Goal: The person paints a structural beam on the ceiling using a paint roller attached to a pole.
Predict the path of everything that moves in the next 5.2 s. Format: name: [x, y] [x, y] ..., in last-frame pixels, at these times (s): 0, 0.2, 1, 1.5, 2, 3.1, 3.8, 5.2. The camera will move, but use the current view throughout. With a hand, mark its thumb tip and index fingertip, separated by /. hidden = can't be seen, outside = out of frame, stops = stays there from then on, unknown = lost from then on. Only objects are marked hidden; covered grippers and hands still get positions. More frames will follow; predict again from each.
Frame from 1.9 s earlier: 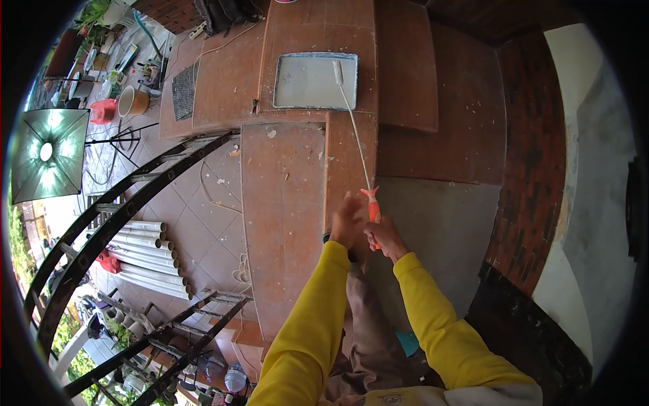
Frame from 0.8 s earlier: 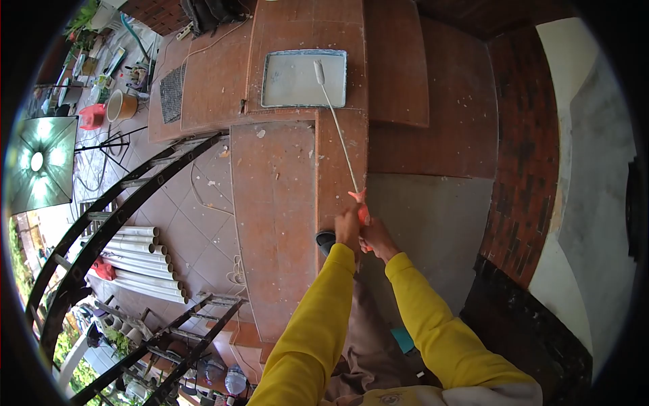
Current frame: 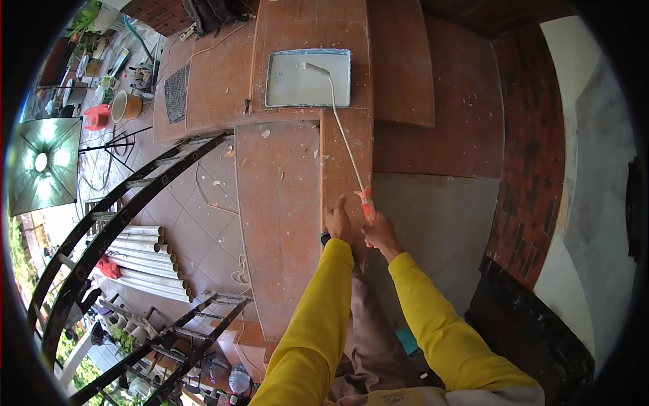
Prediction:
long paint roller with orange handle: [350, 152] [353, 154] [342, 153] [344, 153] [350, 150] [350, 150] [346, 175] [366, 245]
left hand: [344, 195]/[347, 198] [352, 193]/[360, 196] [346, 193]/[353, 197] [345, 200]/[349, 207] [359, 207]/[364, 208] [352, 264]/[351, 255] [330, 343]/[329, 337] [336, 386]/[337, 380]
right hand: [364, 222]/[363, 220] [365, 217]/[367, 210] [355, 225]/[356, 223] [354, 232]/[358, 232] [356, 223]/[360, 222] [360, 220]/[365, 218] [360, 238]/[364, 237] [361, 291]/[369, 292]

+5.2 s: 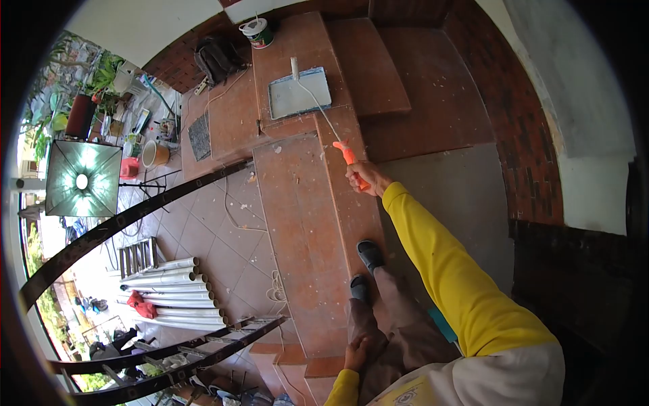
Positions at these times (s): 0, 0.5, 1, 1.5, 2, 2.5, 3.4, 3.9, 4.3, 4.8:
long paint roller with orange handle: [331, 125] [370, 223] [446, 323] [497, 374] outside outside hidden hidden hidden hidden
left hand: [367, 339]/[368, 334] [358, 357]/[357, 351] [381, 364]/[379, 359] [395, 387]/[395, 381] outside/[403, 401] outside outside unknown
right hand: [346, 173]/[352, 173] [388, 307]/[386, 301] [428, 383]/[430, 380] outside outside outside outside unknown

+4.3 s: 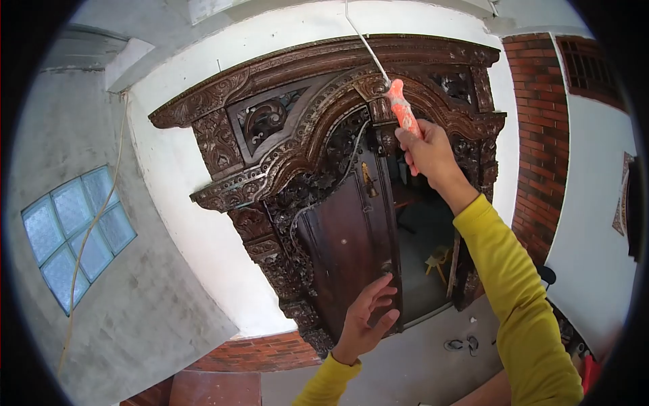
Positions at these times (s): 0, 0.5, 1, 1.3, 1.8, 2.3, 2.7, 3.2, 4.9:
long paint roller with orange handle: [376, 61] [385, 46] outside outside outside outside outside [376, 5] hidden
left hand: [397, 313]/[388, 278] [397, 238]/[390, 208] [375, 242]/[370, 217] [356, 279]/[350, 257] [342, 303]/[337, 292] [343, 328]/[351, 317] [353, 333]/[353, 321] [365, 343]/[366, 328] unknown
right hand: [398, 131]/[401, 138] [406, 102]/[408, 105] [373, 36]/[379, 45] [355, 14]/[361, 21] [364, 25]/[366, 31] [365, 17]/[369, 23] [361, 17]/[366, 20] [393, 40]/[396, 42] unknown

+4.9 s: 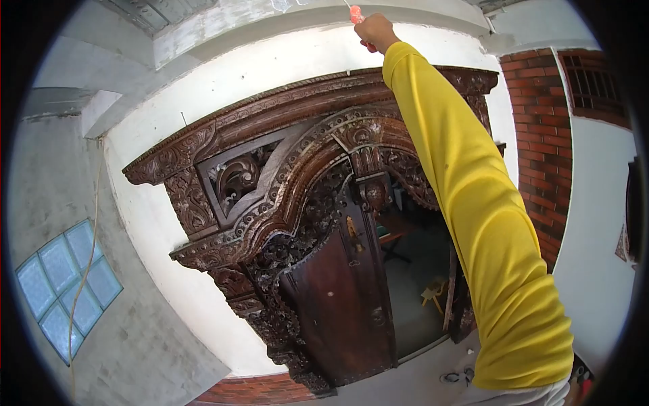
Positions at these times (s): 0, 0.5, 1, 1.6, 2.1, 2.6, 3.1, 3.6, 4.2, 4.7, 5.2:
long paint roller with orange handle: hidden hidden [365, 40] [366, 47] [342, 43] [328, 45] [323, 57] [305, 48] [275, 24] [304, 55] [319, 17]

